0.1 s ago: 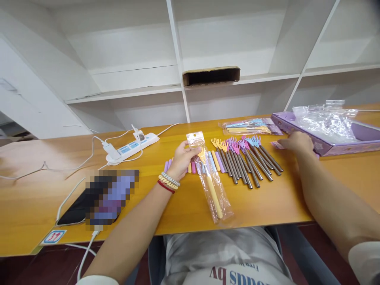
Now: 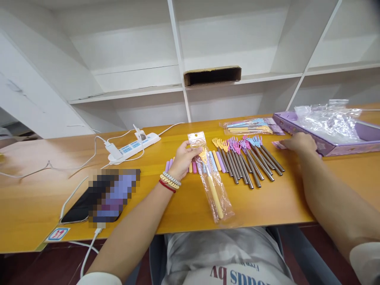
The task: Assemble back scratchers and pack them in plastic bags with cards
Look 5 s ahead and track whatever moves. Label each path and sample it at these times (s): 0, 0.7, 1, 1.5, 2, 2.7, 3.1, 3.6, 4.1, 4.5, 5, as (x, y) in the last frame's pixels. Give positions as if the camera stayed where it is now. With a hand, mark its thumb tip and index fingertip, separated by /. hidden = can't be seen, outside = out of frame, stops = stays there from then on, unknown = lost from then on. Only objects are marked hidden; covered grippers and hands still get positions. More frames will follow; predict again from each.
clear bag with yellow back scratcher: (210, 177) (212, 180) (211, 180) (212, 181) (212, 180) (213, 181) (213, 182) (213, 182) (214, 182) (213, 185) (214, 196)
pink printed card: hidden hidden hidden hidden hidden hidden hidden hidden hidden (259, 126) (213, 155)
left hand: (203, 149)/(198, 144) (204, 151)/(199, 145) (205, 150)/(199, 145) (206, 152)/(200, 146) (206, 152)/(201, 146) (207, 153)/(202, 147) (207, 153)/(202, 147) (207, 153)/(202, 147) (207, 153)/(202, 147) (210, 155)/(204, 149) (217, 163)/(213, 154)
right hand: (279, 142)/(294, 140) (269, 141)/(282, 139) (274, 140)/(284, 140) (273, 141)/(284, 140) unknown

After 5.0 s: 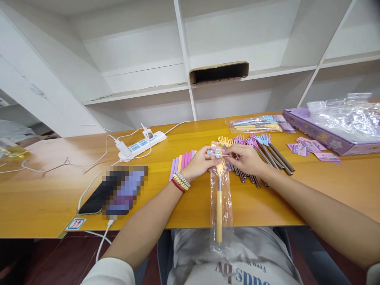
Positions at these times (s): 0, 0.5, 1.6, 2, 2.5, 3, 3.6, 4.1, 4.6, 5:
pink printed card: (218, 153) (224, 149) (230, 143) (231, 142) (230, 142) (231, 145) stops
left hand: (223, 161)/(219, 152) (224, 164)/(222, 153) (226, 168)/(223, 154) stops
right hand: (227, 157)/(225, 158) (228, 155)/(227, 155) (229, 147)/(233, 143) (229, 146)/(232, 143) (230, 146)/(232, 144) (230, 147)/(234, 147) (229, 150)/(235, 147) (231, 152)/(232, 143) (230, 147)/(227, 144) (230, 147)/(227, 146)

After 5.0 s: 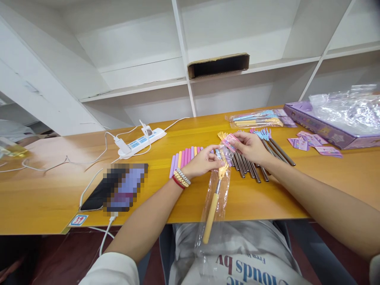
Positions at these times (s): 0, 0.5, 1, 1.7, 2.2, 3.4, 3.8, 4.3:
pink printed card: (230, 142) (231, 142) (229, 146) (227, 151) stops
right hand: (230, 142)/(227, 141) (231, 143)/(227, 139) (230, 144)/(231, 137) (231, 147)/(232, 135) (230, 144)/(229, 140) (226, 151)/(226, 152) stops

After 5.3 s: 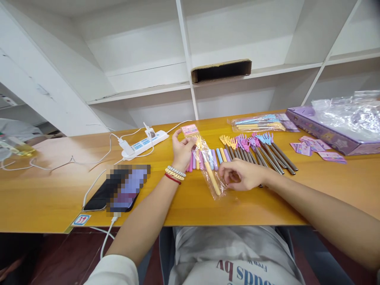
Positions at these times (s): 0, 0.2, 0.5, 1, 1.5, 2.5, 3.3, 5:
clear bag with yellow back scratcher: (205, 162) (202, 159) (202, 160) (203, 160) (207, 158) (213, 138) (229, 141) hidden
pink printed card: (190, 130) (186, 131) (185, 131) (186, 131) (190, 126) (206, 102) (239, 111) hidden
left hand: (197, 139)/(182, 129) (193, 137)/(180, 130) (193, 138)/(182, 130) (194, 138)/(184, 132) (199, 137)/(197, 136) (226, 177)/(226, 149) (223, 163)/(219, 154) (217, 154)/(219, 150)
right hand: (231, 187)/(223, 179) (235, 201)/(222, 183) (229, 203)/(221, 191) (226, 189)/(224, 193) (220, 181)/(221, 184) (223, 169)/(222, 170) (224, 165)/(225, 165) unknown

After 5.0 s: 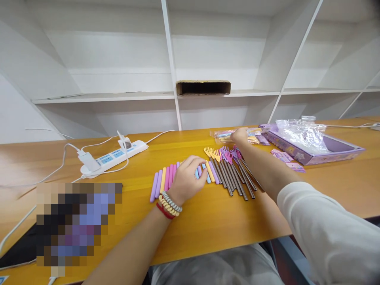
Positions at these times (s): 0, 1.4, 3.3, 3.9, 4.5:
left hand: (204, 169)/(207, 165) (206, 172)/(208, 168) (194, 168)/(190, 160) (195, 174)/(190, 163) (195, 173)/(191, 163)

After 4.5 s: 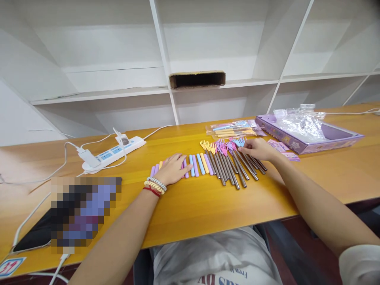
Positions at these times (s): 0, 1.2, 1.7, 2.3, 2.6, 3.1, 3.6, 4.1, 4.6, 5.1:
pink claw with metal rod: (242, 160) (241, 160) (243, 153) (247, 151) (226, 152) (223, 163) (223, 165) (221, 161) (220, 157) (223, 154)
pink handle sleeve: hidden hidden hidden hidden hidden (171, 169) (166, 152) (160, 146) (173, 150) (188, 154)
left hand: (191, 166)/(187, 157) (191, 166)/(188, 157) (192, 165)/(188, 157) (184, 161)/(180, 150) (184, 182)/(184, 155) (185, 184)/(186, 156) (166, 148)/(170, 146) (152, 137)/(167, 148) (183, 149)/(184, 151) (186, 167)/(194, 151)
right hand: (239, 149)/(248, 153) (237, 152)/(244, 158) (241, 145)/(245, 151) (235, 139)/(244, 149) (215, 143)/(228, 155) (212, 155)/(224, 164) (214, 151)/(219, 164) (215, 147)/(217, 161) (218, 143)/(217, 156) (222, 139)/(220, 151)

